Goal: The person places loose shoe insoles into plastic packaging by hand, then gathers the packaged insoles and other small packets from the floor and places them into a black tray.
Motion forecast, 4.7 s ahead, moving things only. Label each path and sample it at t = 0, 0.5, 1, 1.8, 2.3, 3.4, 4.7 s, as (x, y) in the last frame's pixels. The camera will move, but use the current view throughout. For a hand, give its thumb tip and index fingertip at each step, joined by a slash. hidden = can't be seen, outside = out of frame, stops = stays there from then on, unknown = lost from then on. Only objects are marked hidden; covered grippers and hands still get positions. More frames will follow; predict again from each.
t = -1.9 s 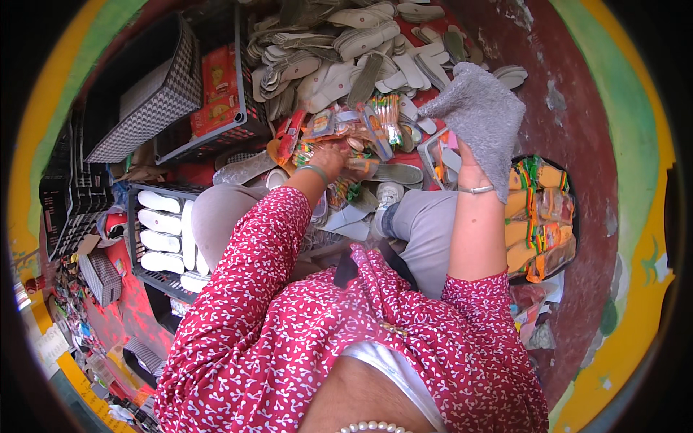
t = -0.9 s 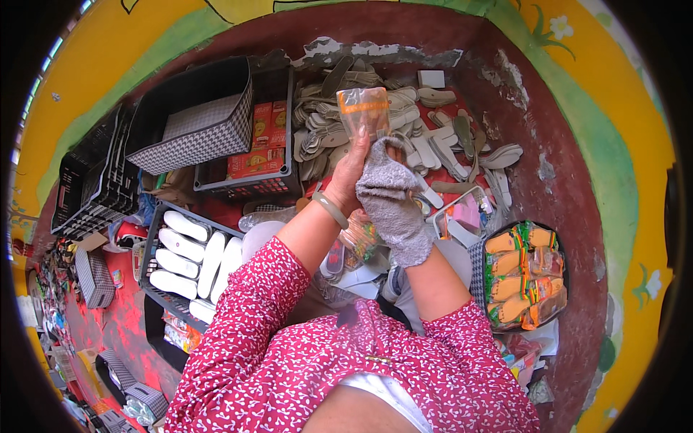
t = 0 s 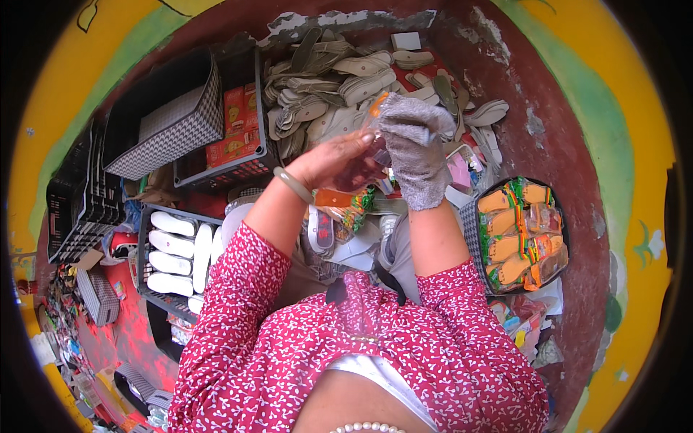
insoles in clear and orange plastic packet: (356, 162) (360, 156) (353, 172) (359, 143) (316, 114) (325, 95) (340, 119)
gray wiping cloth: (416, 146) (429, 149) (409, 150) (397, 142) (367, 162) (376, 154) (417, 139)
left hand: (371, 135)/(385, 139) (365, 140)/(375, 148) (376, 156)/(377, 159) (365, 126)/(368, 118) (313, 97)/(314, 85) (326, 96)/(317, 79) (338, 107)/(340, 109)
right hand: (394, 119)/(395, 118) (397, 115)/(394, 113) (387, 133)/(388, 115) (368, 115)/(368, 100) (340, 129)/(331, 100) (348, 124)/(348, 110) (392, 125)/(397, 117)

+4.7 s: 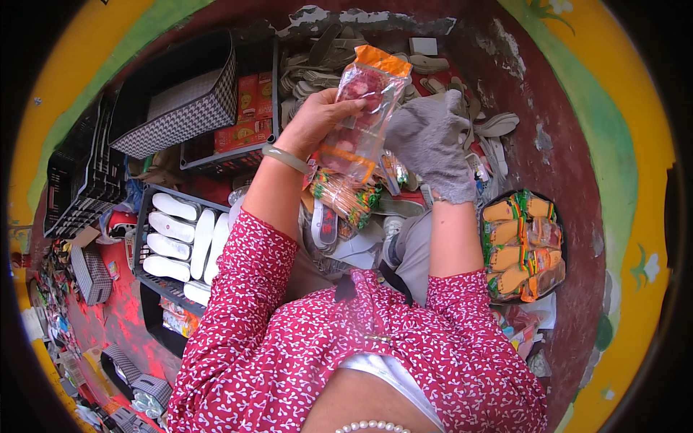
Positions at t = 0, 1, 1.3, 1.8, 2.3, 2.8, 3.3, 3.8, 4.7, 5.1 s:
insoles in clear and orange plastic packet: (364, 115) (399, 136) (358, 106) (373, 113) (369, 109) (408, 114) (395, 138) (373, 130) (392, 180) (360, 119)
gray wiping cloth: (435, 143) (439, 149) (434, 146) (406, 153) (412, 151) (437, 156) (433, 158) (459, 147) (431, 146) (438, 138)
left hand: (363, 103)/(364, 105) (405, 132)/(407, 129) (354, 90)/(359, 92) (369, 98)/(372, 110) (361, 92)/(367, 100) (395, 133)/(380, 78) (393, 146)/(404, 132) (355, 102)/(373, 92) (415, 151)/(425, 136) (341, 86)/(350, 80)
right hand: (412, 126)/(417, 120) (433, 117)/(436, 110) (404, 129)/(416, 128) (391, 126)/(390, 108) (399, 124)/(399, 106) (412, 124)/(410, 122) (413, 125)/(403, 127) (453, 104)/(456, 103) (416, 116)/(417, 110) (410, 124)/(415, 112)

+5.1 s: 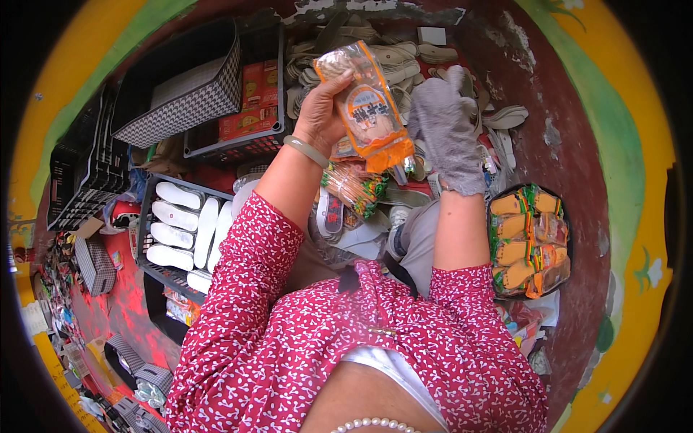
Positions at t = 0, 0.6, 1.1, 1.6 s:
insoles in clear and orange plastic packet: (366, 106) (373, 115) (348, 100) (329, 76)
gray wiping cloth: (446, 128) (419, 142) (416, 150) (401, 144)
left hand: (347, 73)/(356, 67) (368, 84)/(372, 75) (325, 67)/(325, 58) (293, 59)/(294, 50)
right hand: (418, 112)/(423, 100) (392, 132)/(382, 116) (393, 148)/(384, 132) (372, 119)/(372, 101)

